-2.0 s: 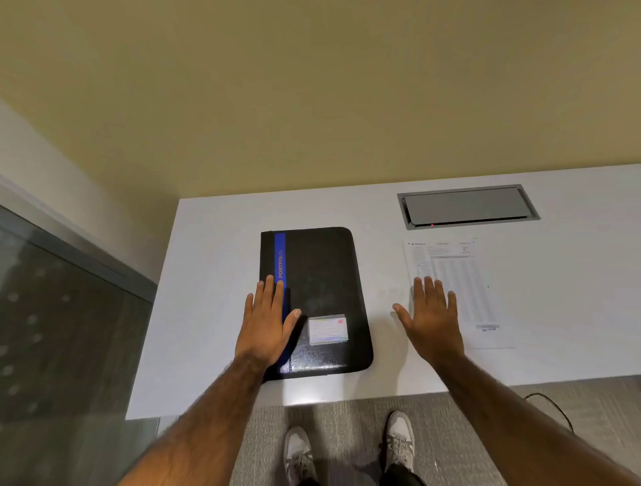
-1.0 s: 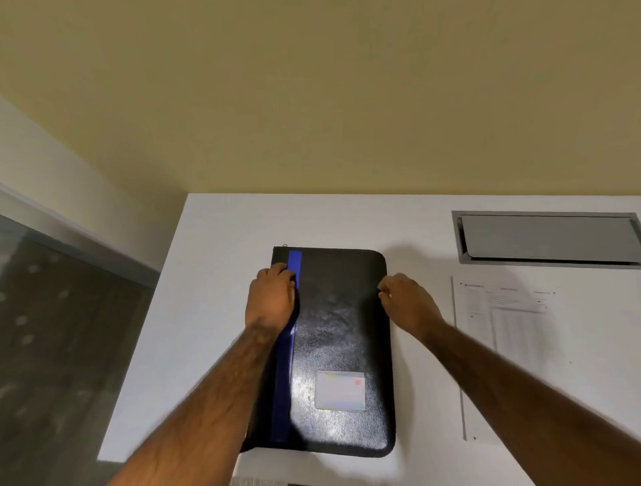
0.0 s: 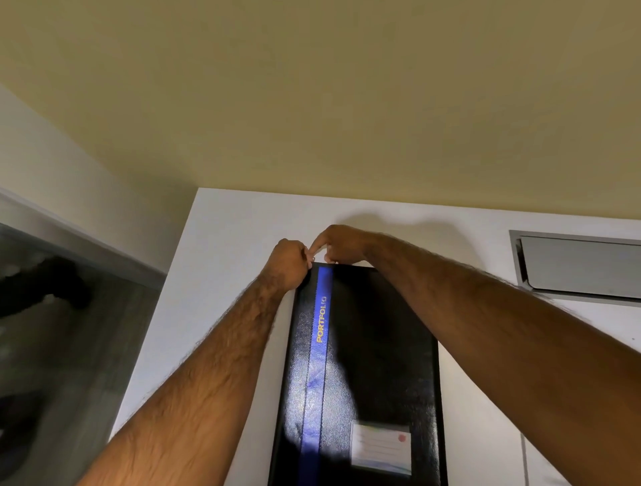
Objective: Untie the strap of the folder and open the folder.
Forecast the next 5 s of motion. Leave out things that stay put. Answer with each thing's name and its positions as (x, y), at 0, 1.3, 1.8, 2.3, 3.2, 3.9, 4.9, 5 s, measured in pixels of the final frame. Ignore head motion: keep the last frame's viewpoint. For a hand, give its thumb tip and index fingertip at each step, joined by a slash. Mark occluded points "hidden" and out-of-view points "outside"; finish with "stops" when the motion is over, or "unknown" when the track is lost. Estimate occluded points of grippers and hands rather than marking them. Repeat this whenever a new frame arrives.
left hand: (299, 262)/(305, 265) (302, 265)/(310, 264) (312, 258)/(313, 256) (329, 269)/(334, 261) (302, 265)/(308, 267) (325, 264)/(319, 266) (335, 264)/(307, 258) (338, 267)/(308, 264)
right hand: (335, 257)/(312, 256) (331, 257)/(328, 257) (329, 261)/(331, 264) (332, 261)/(320, 263) (403, 276)/(397, 277) (415, 285)/(413, 282) (408, 285)/(405, 278) (407, 284)/(404, 278)

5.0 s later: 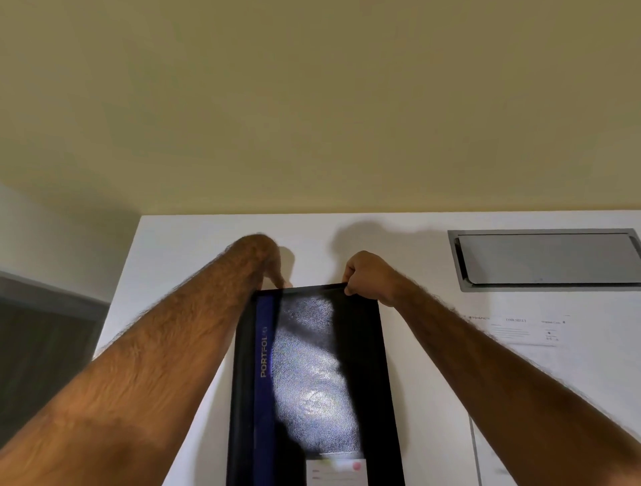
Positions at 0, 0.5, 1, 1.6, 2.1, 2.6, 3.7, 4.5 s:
black zip portfolio folder: (314, 395) (321, 392) (321, 392) (326, 393) (327, 395) (329, 396) stops
left hand: (284, 284)/(255, 283) (291, 287)/(286, 293) (270, 281)/(278, 290) (280, 296)/(282, 294) (274, 289)/(275, 295) (271, 285)/(268, 289) (289, 272)/(288, 271) (358, 279)/(357, 265)
right hand: (352, 294)/(349, 288) (362, 292)/(357, 288) (364, 292)/(358, 288) (369, 291)/(362, 291) (370, 292)/(363, 292) (371, 294)/(364, 293) (375, 292)/(367, 294) (362, 293)/(360, 289)

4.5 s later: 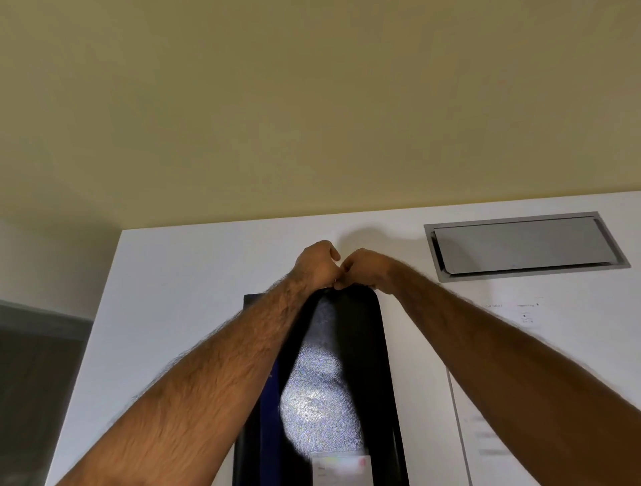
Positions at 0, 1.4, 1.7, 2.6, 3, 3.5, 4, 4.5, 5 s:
black zip portfolio folder: (319, 395) (316, 385) (316, 390) (319, 369) (325, 359) (320, 343) (315, 338) (257, 472) (238, 419)
left hand: (339, 276)/(337, 263) (313, 270)/(314, 269) (377, 332)/(398, 337) (409, 421)/(413, 423) (410, 428)/(419, 438) (411, 425)/(421, 423) (385, 436)/(405, 446) outside outside
right hand: (342, 289)/(341, 286) (417, 444)/(411, 442) (427, 461)/(419, 461) outside outside outside outside outside (401, 454)/(408, 421)

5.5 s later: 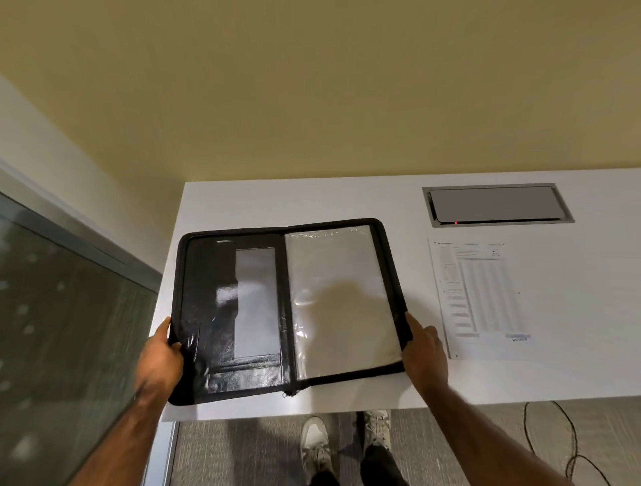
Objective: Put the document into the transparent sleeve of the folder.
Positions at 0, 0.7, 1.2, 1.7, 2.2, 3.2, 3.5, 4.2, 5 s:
printed white paper document: (481, 296) (481, 296) (486, 300) (486, 298) (498, 285) (540, 252) (535, 257) (521, 242) (348, 157)
left hand: (175, 351)/(177, 324) (401, 320)/(391, 291) (467, 327)/(456, 285) (467, 325)/(457, 284) (490, 304)/(460, 263) (519, 242)/(525, 230) (515, 247)/(511, 236) (484, 242)/(495, 241) (282, 187)/(265, 175)
right hand: (414, 345)/(409, 311) (483, 304)/(475, 291) (503, 268)/(502, 245) (498, 255)/(503, 237) (541, 288)/(526, 281) (576, 260)/(587, 241) (573, 265)/(578, 246) (608, 215)/(605, 194) (379, 115)/(375, 116)

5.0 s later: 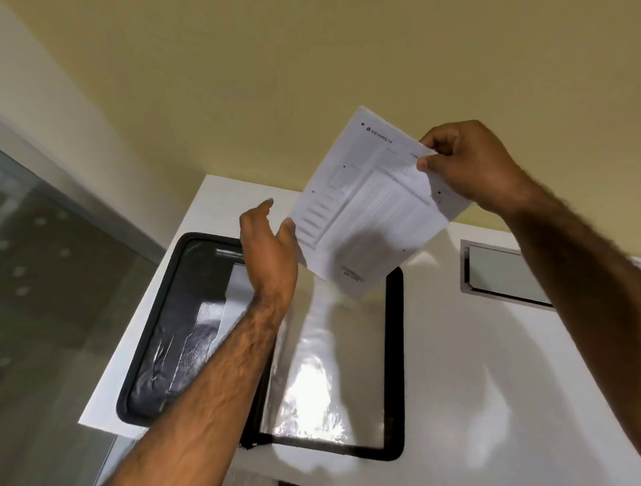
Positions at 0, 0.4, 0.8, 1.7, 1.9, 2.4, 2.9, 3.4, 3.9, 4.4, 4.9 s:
printed white paper document: (373, 202) (367, 177) (368, 174) (351, 154) (352, 154) (340, 174) (361, 205) (354, 214) (357, 213) (352, 215) (353, 224)
left hand: (287, 220)/(272, 201) (325, 284)/(323, 260) (316, 268)/(318, 276) (313, 280)/(315, 277) (322, 270)/(320, 271) (320, 274)/(325, 279) (310, 268)/(316, 269) (286, 268)/(296, 271) (287, 264)/(297, 265) (289, 259)/(295, 259) (305, 263)/(306, 265)
right hand: (421, 164)/(416, 163) (411, 134)/(406, 133) (412, 132)/(407, 134) (397, 112)/(394, 115) (397, 113)/(395, 116) (384, 136)/(380, 135) (390, 158)/(385, 156) (382, 169)/(379, 166) (385, 160)/(379, 158) (383, 151)/(381, 157) (373, 166)/(367, 167)

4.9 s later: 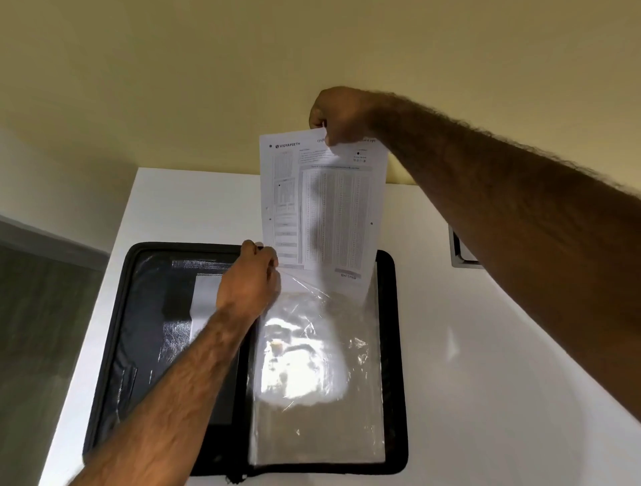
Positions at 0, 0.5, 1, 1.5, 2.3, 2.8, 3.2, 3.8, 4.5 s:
printed white paper document: (322, 212) (315, 232) (317, 255) (318, 306) (322, 314) (324, 314) (324, 340) (326, 354) (326, 366)
left hand: (273, 265)/(274, 267) (351, 277)/(355, 283) (359, 254)/(366, 265) (362, 248)/(364, 258) (303, 244)/(302, 243) (308, 233)/(307, 242) (326, 252)/(323, 261) (322, 272)/(323, 258) (294, 304)/(290, 277)
right hand: (337, 137)/(330, 138) (329, 165)/(324, 162) (330, 192)/(322, 187) (324, 236)/(313, 233) (331, 226)/(334, 227) (361, 287)/(354, 281) (359, 274)/(351, 270) (360, 272)/(350, 273) (378, 284)/(375, 280)

